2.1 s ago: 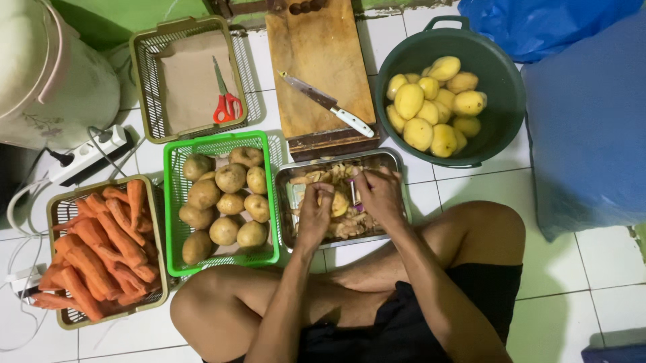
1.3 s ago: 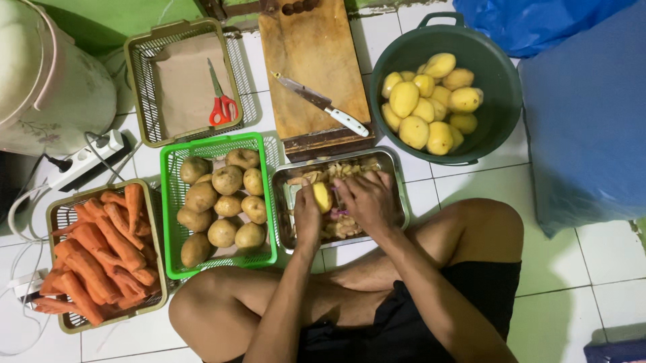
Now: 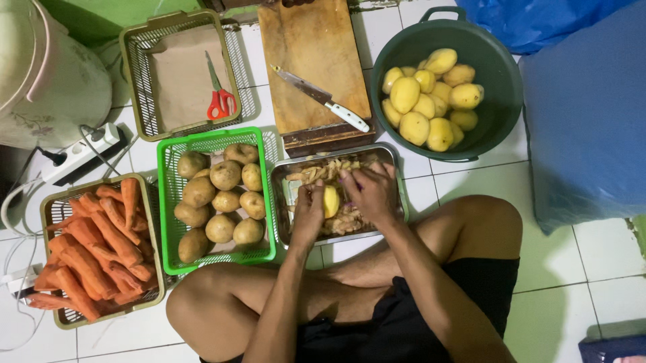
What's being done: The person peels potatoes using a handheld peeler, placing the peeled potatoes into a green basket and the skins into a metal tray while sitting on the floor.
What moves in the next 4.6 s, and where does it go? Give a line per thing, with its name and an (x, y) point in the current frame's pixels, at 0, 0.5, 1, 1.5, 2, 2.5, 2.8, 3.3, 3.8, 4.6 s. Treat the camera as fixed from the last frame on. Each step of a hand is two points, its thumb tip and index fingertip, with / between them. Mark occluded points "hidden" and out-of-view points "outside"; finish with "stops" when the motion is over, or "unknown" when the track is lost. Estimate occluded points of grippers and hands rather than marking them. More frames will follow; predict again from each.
peeled yellow potato: (329, 201) (324, 198) (339, 206) (338, 205) (319, 193) (334, 196) (339, 199) (319, 192) (326, 194) (332, 199)
purple handheld peeler: (349, 199) (349, 201) (350, 196) (351, 192) (353, 190) (356, 187) (358, 186) (350, 196) (342, 206) (350, 199)
left hand: (323, 182)/(325, 190) (311, 172)/(330, 183) (337, 186)/(346, 192) (334, 188)/(342, 187) (329, 177)/(326, 183) (336, 181)/(340, 186) (338, 187)/(348, 197) (329, 180)/(327, 186) (319, 176)/(326, 182) (331, 184)/(334, 187)

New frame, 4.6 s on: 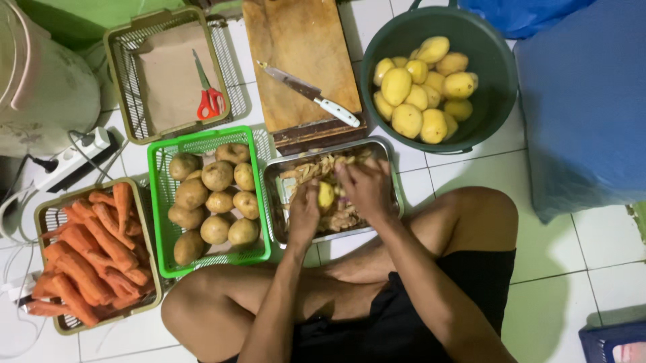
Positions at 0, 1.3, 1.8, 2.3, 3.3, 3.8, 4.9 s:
peeled yellow potato: (325, 195) (315, 187) (309, 184) (306, 188) (321, 192) (328, 201) (325, 195)
purple handheld peeler: (343, 194) (334, 198) (332, 195) (356, 186) (341, 186) hidden (343, 192)
left hand: (324, 179)/(328, 182) (321, 175)/(322, 169) (290, 168)/(296, 177) (312, 176)/(302, 181) (306, 181)/(313, 181) (321, 184)/(326, 182) (314, 179)/(320, 181)
right hand: (339, 164)/(349, 180) (325, 173)/(329, 201) (329, 169)/(334, 184) (318, 171)/(332, 187) (337, 160)/(346, 178) (335, 164)/(348, 175) (338, 161)/(350, 182)

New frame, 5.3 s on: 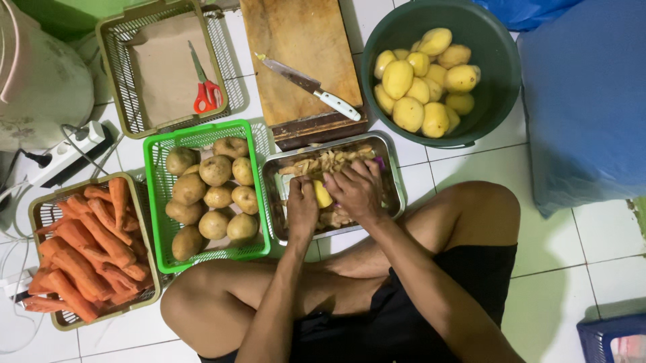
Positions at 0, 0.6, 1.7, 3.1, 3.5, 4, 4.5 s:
purple handheld peeler: (358, 174) (338, 193) (342, 195) (345, 189) (348, 186) stops
left hand: (308, 177)/(314, 181) (308, 170)/(317, 176) (318, 179)/(323, 183) (319, 174)/(321, 178) (328, 178)/(331, 172) (329, 171)/(330, 170) (318, 173)/(326, 175)
right hand: (324, 174)/(338, 183) (334, 165)/(345, 181) (327, 167)/(345, 180) (338, 158)/(350, 176) (342, 154)/(354, 178) (346, 151)/(352, 176) (342, 161)/(355, 177)

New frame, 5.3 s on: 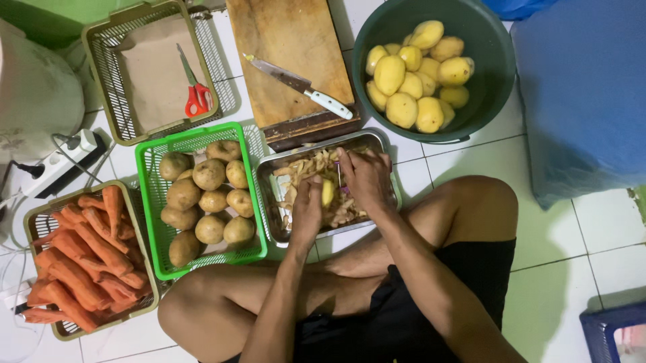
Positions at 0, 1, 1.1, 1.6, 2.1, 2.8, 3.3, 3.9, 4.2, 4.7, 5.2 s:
peeled yellow potato: (325, 193) (327, 193) (322, 192) (319, 186) (321, 189) (308, 186) (314, 176) (316, 187) (330, 194) (324, 193) (321, 190)
purple handheld peeler: (343, 179) (362, 174) (341, 187) (344, 184) (342, 187) (331, 195) (330, 186) (356, 181) (368, 167) (363, 168) (370, 167)
left hand: (325, 173)/(328, 176) (322, 173)/(330, 181) (310, 173)/(319, 180) (307, 174)/(321, 174) (315, 174)/(322, 177) (295, 171)/(302, 172) (295, 176)/(307, 158) (311, 170)/(315, 175) (326, 177)/(334, 188) (318, 172)/(324, 181) (313, 173)/(323, 183)
right hand: (336, 151)/(347, 170) (335, 153)/(348, 171) (333, 156)/(345, 176) (341, 152)/(348, 177) (339, 154)/(345, 179) (327, 163)/(330, 192) (322, 155)/(339, 155) (316, 171)/(331, 179) (335, 152)/(347, 167) (328, 157)/(340, 169) (324, 162)/(337, 174)

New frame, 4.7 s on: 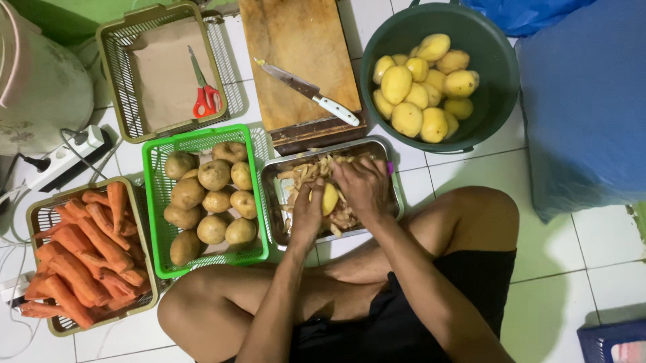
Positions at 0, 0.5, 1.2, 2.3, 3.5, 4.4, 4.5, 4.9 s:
peeled yellow potato: (328, 199) (325, 196) (326, 201) (325, 195) (423, 94) stops
purple handheld peeler: (368, 175) (375, 175) (367, 178) hidden (376, 176) (348, 196) stops
left hand: (324, 178)/(328, 187) (319, 178)/(327, 189) (325, 183)/(333, 191) (329, 197)/(325, 175) (371, 171)/(375, 164) (302, 195)/(294, 182) (304, 207)/(289, 179) (290, 192)/(286, 169)
right hand: (333, 164)/(345, 175) (330, 168)/(342, 180) (336, 163)/(351, 180) (338, 187)/(336, 176) (414, 105)/(430, 74) (347, 181)/(347, 177) (362, 175)/(363, 166) (368, 190)/(362, 167)

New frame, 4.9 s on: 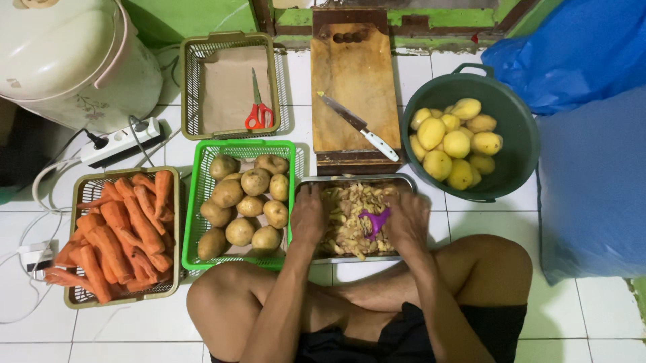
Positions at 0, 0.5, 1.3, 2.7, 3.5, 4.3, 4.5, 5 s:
purple handheld peeler: (374, 221) (372, 213) (354, 203) (414, 198) (430, 208) (314, 243) (302, 232) (297, 188)
metal tray of potato peels: (356, 219) (356, 219) (356, 219) (364, 221) (363, 216) (257, 190) (257, 195) (251, 198)
left hand: (315, 209)/(316, 187) (346, 220)/(354, 192) (329, 204)/(330, 193) (320, 199)/(323, 181) (304, 195)/(293, 171) (227, 213)/(198, 184) (222, 195)/(205, 176) (216, 213)/(193, 187)
right hand: (387, 220)/(386, 199) (382, 216)/(378, 208) (365, 216)/(360, 193) (410, 206)/(420, 199) (424, 201)/(430, 197) (306, 233)/(313, 231) (297, 233)/(296, 225) (294, 187)/(300, 174)

